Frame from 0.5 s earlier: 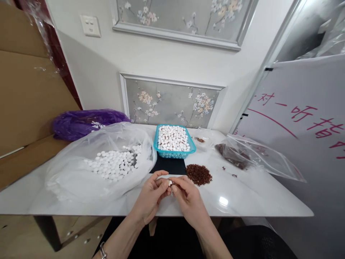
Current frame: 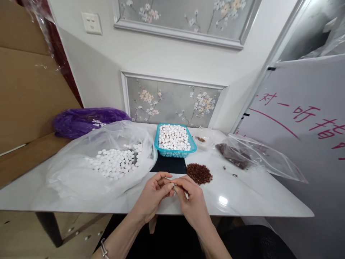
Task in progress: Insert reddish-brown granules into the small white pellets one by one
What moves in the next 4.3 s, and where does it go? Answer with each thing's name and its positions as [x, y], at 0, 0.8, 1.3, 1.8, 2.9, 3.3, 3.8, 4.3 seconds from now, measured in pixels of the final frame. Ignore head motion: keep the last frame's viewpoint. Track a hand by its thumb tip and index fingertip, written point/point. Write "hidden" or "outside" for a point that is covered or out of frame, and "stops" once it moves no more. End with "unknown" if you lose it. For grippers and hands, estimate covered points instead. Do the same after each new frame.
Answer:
left hand: [173, 184]/[172, 178] [169, 181]/[172, 178] [133, 164]/[140, 162] unknown
right hand: [177, 186]/[168, 184] [181, 154]/[180, 150] [200, 161]/[195, 160] [200, 182]/[197, 183] [180, 188]/[178, 187] [176, 186]/[174, 189] [176, 186]/[173, 191] [176, 187]/[174, 193]

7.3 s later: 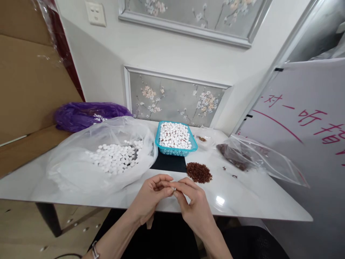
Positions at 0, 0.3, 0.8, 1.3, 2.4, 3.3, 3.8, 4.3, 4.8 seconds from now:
small white pellet: [175, 189] [176, 176] [177, 159] hidden hidden hidden hidden hidden hidden
left hand: [173, 189]/[172, 181] [174, 187]/[173, 181] [167, 182]/[171, 178] [117, 170]/[124, 168] [171, 175]/[173, 176] [172, 183]/[173, 178] [172, 181]/[173, 179] [171, 178]/[171, 183] [171, 178]/[173, 183]
right hand: [177, 190]/[167, 184] [178, 189]/[167, 185] [178, 161]/[175, 157] [189, 148]/[186, 149] [199, 176]/[196, 174] [181, 186]/[180, 187] [181, 186]/[180, 188] [180, 184]/[178, 187] [178, 183]/[176, 188]

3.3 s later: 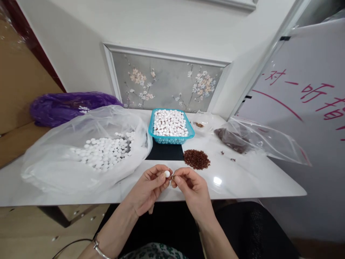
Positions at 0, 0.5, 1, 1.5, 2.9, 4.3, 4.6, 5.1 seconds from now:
left hand: [167, 175]/[168, 170] [166, 173]/[169, 170] [166, 170]/[167, 175] [166, 170]/[168, 175] [167, 170]/[170, 174] [166, 168]/[166, 161] [163, 168]/[165, 161] [159, 178]/[164, 173]
right hand: [177, 178]/[176, 178] [177, 177]/[175, 179] [175, 175]/[173, 179] [174, 175]/[171, 180] [172, 176]/[172, 178] [174, 174]/[167, 167] [171, 171]/[167, 169] [182, 138]/[179, 137]

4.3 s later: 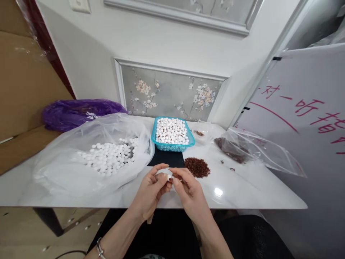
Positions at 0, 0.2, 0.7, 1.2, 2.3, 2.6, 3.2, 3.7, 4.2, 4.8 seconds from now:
left hand: [168, 174]/[169, 167] [166, 174]/[167, 167] [162, 183]/[166, 178] [119, 161]/[126, 159] [172, 177]/[174, 173] [170, 175]/[172, 177] [166, 174]/[167, 180] [166, 174]/[166, 179] [168, 176]/[165, 179] [169, 177]/[168, 174]
right hand: [176, 180]/[169, 173] [173, 177]/[169, 175] [184, 145]/[181, 145] [208, 171]/[203, 166] [201, 169]/[198, 173] [180, 179]/[179, 186] [175, 178]/[174, 185] [174, 179]/[172, 186] [173, 178]/[171, 184] [173, 181]/[165, 173]

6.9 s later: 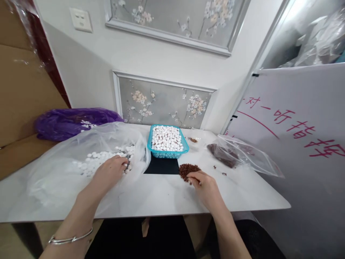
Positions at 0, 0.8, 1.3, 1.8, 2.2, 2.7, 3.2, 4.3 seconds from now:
left hand: [125, 165]/[127, 168] [165, 183]/[167, 182] [165, 184]/[166, 183] [164, 185]/[166, 183] [162, 184]/[165, 182] [164, 184]/[165, 183] stops
right hand: [193, 177]/[187, 178] [191, 175]/[188, 172] [190, 176]/[189, 175] [180, 185]/[179, 178] [172, 192]/[169, 191] [170, 190]/[167, 190] [172, 186]/[170, 190] [172, 186]/[168, 191]

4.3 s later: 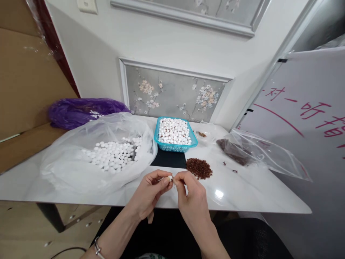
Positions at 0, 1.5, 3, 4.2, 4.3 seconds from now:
small white pellet: [170, 178] [171, 177] [178, 159] hidden hidden
left hand: [171, 179]/[171, 176] [171, 179]/[174, 176] [168, 174]/[172, 168] [119, 165]/[124, 166] [122, 165]/[127, 167]
right hand: [179, 179]/[174, 184] [177, 179]/[173, 178] [181, 160]/[178, 159] [179, 185]/[174, 188] [179, 186]/[173, 188]

